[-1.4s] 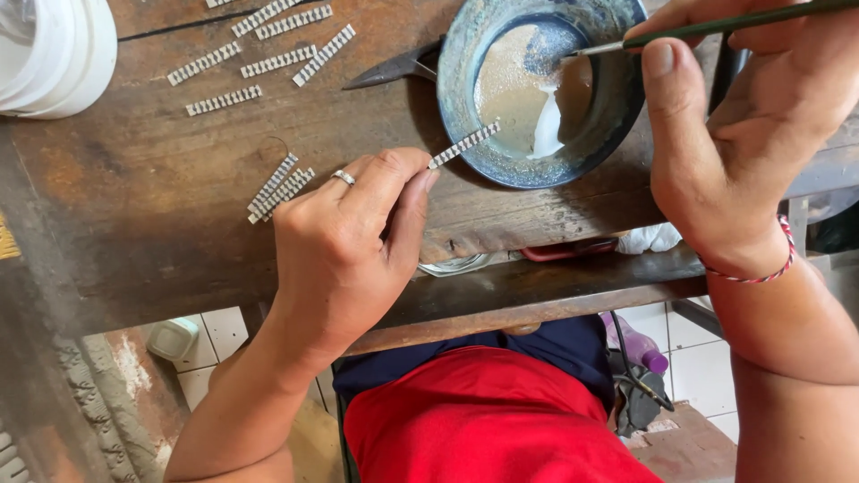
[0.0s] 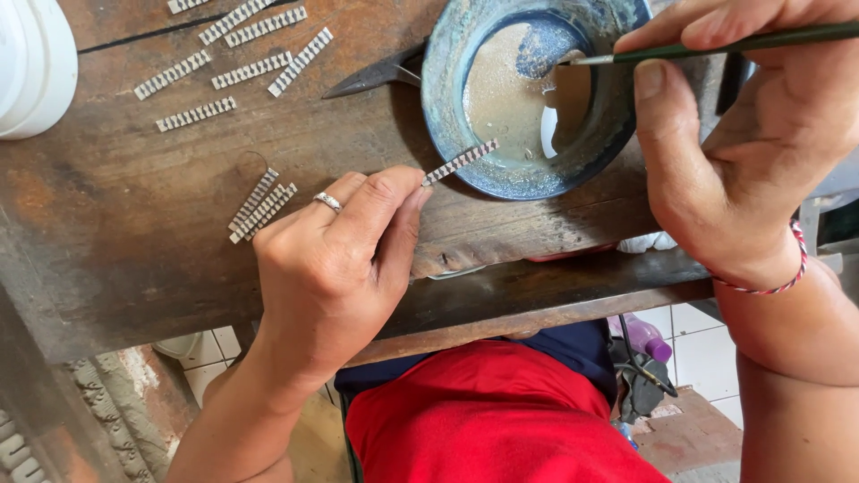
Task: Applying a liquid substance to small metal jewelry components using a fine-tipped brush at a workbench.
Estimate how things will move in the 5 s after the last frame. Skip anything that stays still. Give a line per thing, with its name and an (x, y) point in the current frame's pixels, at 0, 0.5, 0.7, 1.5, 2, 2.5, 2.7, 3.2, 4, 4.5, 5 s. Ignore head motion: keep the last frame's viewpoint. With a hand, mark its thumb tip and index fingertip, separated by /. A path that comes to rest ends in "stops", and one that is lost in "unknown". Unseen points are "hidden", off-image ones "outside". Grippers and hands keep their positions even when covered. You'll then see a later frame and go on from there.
green fine-tipped brush: (718, 44) (719, 47) (717, 48) (700, 177) (693, 233) (743, 100) (738, 55) (738, 64) (698, 213) (698, 230) (697, 234)
small silver link strip: (460, 161) (462, 164) (462, 163) (464, 180) (460, 180) stops
left hand: (417, 186)/(417, 182) (415, 190)/(416, 179) (418, 188)/(416, 181) (416, 198)/(415, 209) stops
right hand: (661, 48)/(715, 38) (654, 51)/(711, 45) (655, 51)/(712, 45) (632, 158)/(686, 162) (577, 193)/(611, 205) (673, 76)/(745, 77) (668, 47)/(733, 30) (656, 56)/(708, 54) (583, 177)/(609, 195) (575, 185)/(597, 204) (571, 185)/(594, 198)

